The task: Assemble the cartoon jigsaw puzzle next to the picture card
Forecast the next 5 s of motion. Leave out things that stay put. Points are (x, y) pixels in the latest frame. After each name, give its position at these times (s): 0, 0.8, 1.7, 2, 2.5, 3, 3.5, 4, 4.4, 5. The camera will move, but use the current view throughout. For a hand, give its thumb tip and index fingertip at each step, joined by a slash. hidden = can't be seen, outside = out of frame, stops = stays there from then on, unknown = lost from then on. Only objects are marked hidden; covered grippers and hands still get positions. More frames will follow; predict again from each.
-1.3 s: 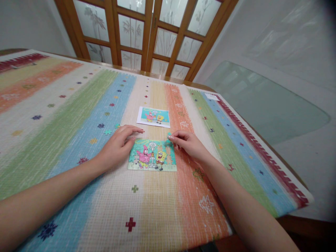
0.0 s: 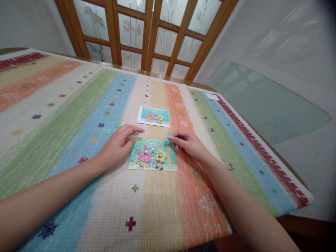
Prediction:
teal jigsaw piece: (167, 142) (167, 142) (167, 142) (167, 143) (168, 142) (172, 134) (168, 157) (168, 153) (169, 147) (171, 138)
right hand: (168, 138)/(172, 142) (168, 138)/(171, 142) (168, 138)/(171, 142) (168, 138)/(171, 142) (169, 137)/(171, 142) (173, 132)/(175, 138) (169, 154)/(172, 157) (169, 151)/(173, 155) (170, 144)/(173, 150) (173, 135)/(175, 140)

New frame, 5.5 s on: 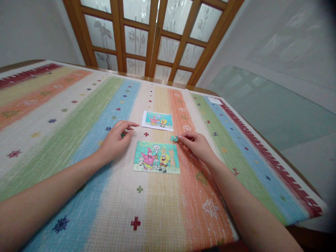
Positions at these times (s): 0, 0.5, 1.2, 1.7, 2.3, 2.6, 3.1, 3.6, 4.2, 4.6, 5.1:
teal jigsaw piece: (123, 129) (123, 129) (123, 129) (123, 128) (152, 136) (174, 141) (177, 155) (172, 162) (172, 163) (173, 160) (175, 163)
left hand: (133, 131)/(138, 127) (120, 120)/(125, 116) (118, 130)/(120, 127) (126, 130)/(123, 127) (137, 127)/(129, 128) (172, 142)/(161, 142) (169, 160)/(165, 160) (161, 171)/(166, 166) (162, 171)/(168, 167) (160, 172)/(172, 168) (163, 174)/(172, 168)
right hand: (178, 137)/(179, 142) (181, 137)/(182, 142) (181, 138)/(183, 142) (181, 138)/(183, 142) (184, 135)/(184, 138) (174, 138)/(169, 152) (174, 152)/(181, 160) (173, 159)/(177, 165) (172, 161)/(178, 167) (173, 159)/(179, 164) (177, 163)/(179, 163)

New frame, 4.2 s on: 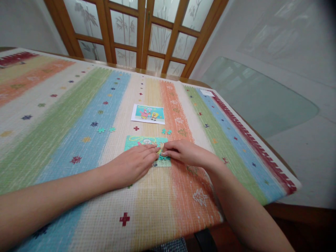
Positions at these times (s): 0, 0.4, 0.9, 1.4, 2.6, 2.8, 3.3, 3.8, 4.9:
teal jigsaw piece: (170, 132) (170, 132) (170, 132) (170, 132) (162, 149) (162, 149) (159, 149) (159, 149) (163, 147)
right hand: (163, 154)/(169, 160) (164, 152)/(170, 156) (168, 156)/(170, 156) (168, 146)/(169, 148) (165, 149)/(162, 152) (166, 150)/(161, 153) (162, 148)/(159, 150) (163, 148)/(159, 151) (164, 148)/(170, 150)

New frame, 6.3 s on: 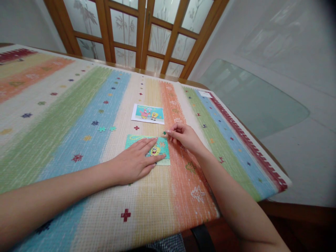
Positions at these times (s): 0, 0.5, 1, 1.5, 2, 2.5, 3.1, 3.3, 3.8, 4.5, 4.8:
teal jigsaw piece: (165, 133) (162, 138) (160, 137) (139, 145) (131, 146) (130, 150) (128, 149) stops
teal jigsaw piece: (113, 128) (113, 128) (113, 128) (113, 128) (113, 128) (113, 128) (113, 128) (113, 128) (113, 128) (113, 128) (125, 130)
left hand: (154, 165)/(164, 157) (154, 165)/(164, 157) (128, 141)/(138, 138) (126, 148)/(137, 146) (133, 152)/(134, 153) (127, 154)/(130, 149) (133, 154)/(131, 147) (133, 154)/(131, 146) (131, 154)/(132, 147) (115, 131)/(112, 126) (113, 127)/(110, 129)
right hand: (165, 131)/(171, 134) (162, 135)/(168, 138) (161, 136)/(166, 139) (140, 147)/(147, 149) (128, 146)/(137, 148) (130, 150)/(137, 154) (131, 150)/(135, 149) (131, 149)/(133, 147) (143, 155)/(132, 155) (144, 157)/(132, 155) (145, 153)/(134, 150)

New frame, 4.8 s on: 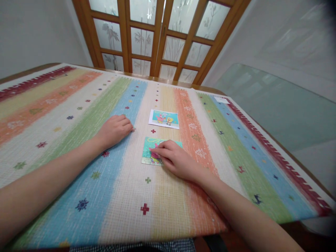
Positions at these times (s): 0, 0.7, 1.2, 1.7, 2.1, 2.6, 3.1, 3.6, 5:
teal jigsaw piece: (144, 132) (180, 140) (171, 143) (170, 143) (173, 145) (175, 141) (172, 144) (171, 144) (175, 142)
left hand: (134, 130)/(130, 131) (176, 135)/(171, 139) (163, 161)/(172, 156) stops
right hand: (162, 154)/(152, 151) (179, 138)/(180, 138) (173, 141)/(176, 144) (173, 143)/(171, 143) (175, 142)/(176, 143) (177, 140)/(177, 139) (175, 143)/(178, 146) (172, 142)/(175, 146) (176, 141)/(179, 140)

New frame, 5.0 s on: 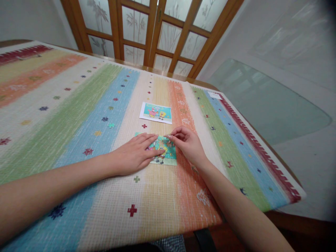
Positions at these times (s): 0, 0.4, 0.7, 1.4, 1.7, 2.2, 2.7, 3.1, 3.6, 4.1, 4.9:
teal jigsaw piece: (166, 138) (163, 139) (167, 137) (159, 140) (161, 139) (164, 139) (159, 141) stops
left hand: (152, 157)/(164, 152) (152, 158)/(163, 152) (152, 158)/(163, 152) (152, 157)/(164, 151) (152, 158)/(163, 152) (152, 157)/(164, 152) (152, 157)/(163, 152) (152, 157)/(163, 152) (153, 158)/(161, 146) (153, 159)/(161, 145) (124, 134)/(123, 127)
right hand: (167, 137)/(171, 136) (166, 138)/(167, 136) (169, 134)/(172, 137) (161, 139)/(165, 143) (162, 136)/(167, 140) (166, 137)/(168, 139) (162, 138)/(167, 143) (163, 139)/(167, 144) (168, 139)/(165, 141) (170, 149)/(161, 149) (170, 149)/(163, 150)

